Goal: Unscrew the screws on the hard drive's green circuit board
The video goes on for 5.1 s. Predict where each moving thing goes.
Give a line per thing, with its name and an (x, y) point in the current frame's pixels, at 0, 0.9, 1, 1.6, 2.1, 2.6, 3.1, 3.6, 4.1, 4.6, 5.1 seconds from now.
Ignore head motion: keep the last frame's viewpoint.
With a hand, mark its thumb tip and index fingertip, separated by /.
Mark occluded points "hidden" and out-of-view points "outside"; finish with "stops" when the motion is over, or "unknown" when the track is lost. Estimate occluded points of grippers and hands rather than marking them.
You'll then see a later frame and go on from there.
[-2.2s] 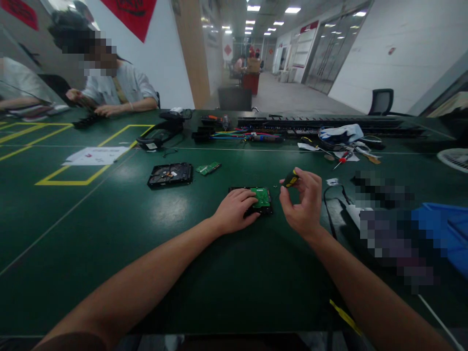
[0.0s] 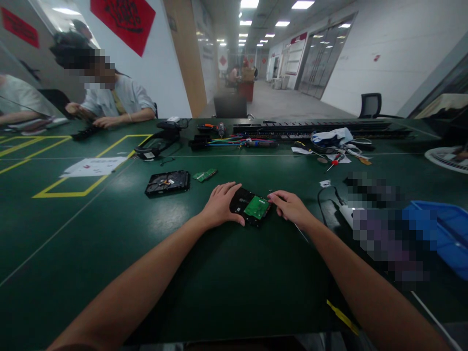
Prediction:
black hard drive with green circuit board: (251, 207) (249, 197) (248, 198) (251, 197) (250, 198) (251, 199) stops
yellow and black screwdriver: (298, 228) (306, 228) (308, 233) (304, 232) (301, 232) (297, 229) (295, 230) (292, 230) (294, 231) (292, 229) (290, 227)
left hand: (245, 223)/(242, 184) (233, 194)/(233, 189) (232, 192)/(234, 192) (254, 214)/(253, 200) (255, 218)/(242, 186) (255, 220)/(245, 188) (256, 226)/(250, 189) (253, 222)/(253, 200) (254, 222)/(255, 204) (253, 221)/(255, 207) (253, 221)/(254, 208)
right hand: (270, 196)/(268, 199) (281, 194)/(280, 190) (278, 196)/(276, 189) (277, 194)/(276, 193) (275, 197)/(273, 198) (270, 201)/(270, 201) (267, 200)/(269, 201) (265, 200)/(266, 201) (262, 201)/(262, 202) (256, 200)/(255, 201) (261, 194)/(259, 194)

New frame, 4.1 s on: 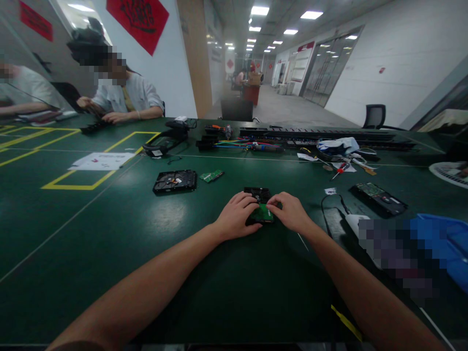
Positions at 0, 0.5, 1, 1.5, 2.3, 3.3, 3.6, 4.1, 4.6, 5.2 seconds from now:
yellow and black screwdriver: (300, 237) (297, 235) (296, 233) (293, 198) (288, 186) (287, 187) (286, 187) (284, 187) (280, 189) (280, 189)
right hand: (268, 205)/(268, 206) (262, 203)/(261, 205) (267, 198)/(265, 198) (290, 193)/(293, 176) (285, 191)/(290, 171) (285, 191)/(290, 170) (285, 192)/(291, 169) (281, 191)/(292, 171) (277, 194)/(285, 173) (277, 195)/(286, 173)

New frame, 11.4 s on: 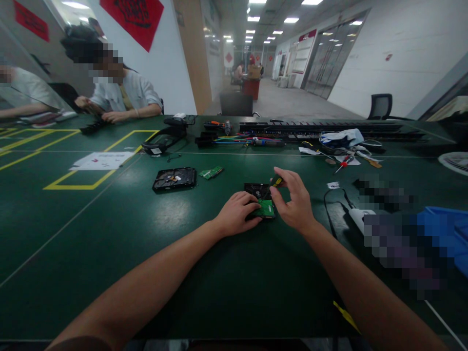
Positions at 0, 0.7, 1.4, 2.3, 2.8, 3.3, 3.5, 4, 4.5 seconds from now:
right hand: (274, 189)/(274, 168) (272, 190)/(277, 173) (273, 190)/(277, 173) (276, 189)/(276, 168) (276, 188)/(272, 169) (268, 182)/(263, 169) (270, 178)/(268, 170) (272, 173)/(266, 169) (266, 177)/(261, 172)

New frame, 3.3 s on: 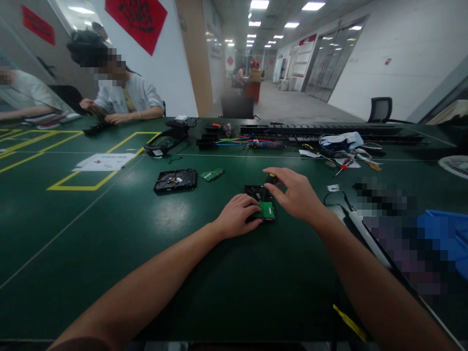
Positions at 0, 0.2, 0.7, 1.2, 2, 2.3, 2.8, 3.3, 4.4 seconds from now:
right hand: (268, 185)/(263, 172) (270, 181)/(268, 173) (272, 176)/(266, 172) (266, 180)/(261, 175) (271, 178)/(261, 171) (263, 183)/(271, 179) (269, 183)/(269, 177) (269, 183)/(263, 179) (268, 186)/(262, 177)

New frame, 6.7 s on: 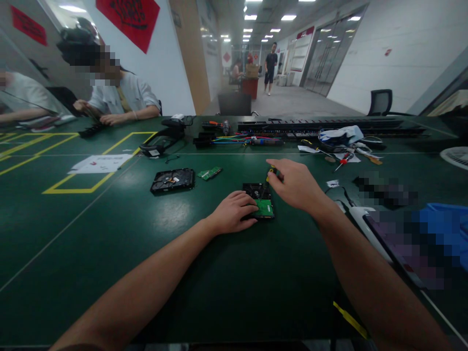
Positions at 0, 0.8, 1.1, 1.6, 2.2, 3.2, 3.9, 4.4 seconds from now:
right hand: (271, 171)/(265, 161) (268, 170)/(271, 167) (269, 171)/(271, 168) (268, 170)/(274, 171) (272, 172)/(259, 168) stops

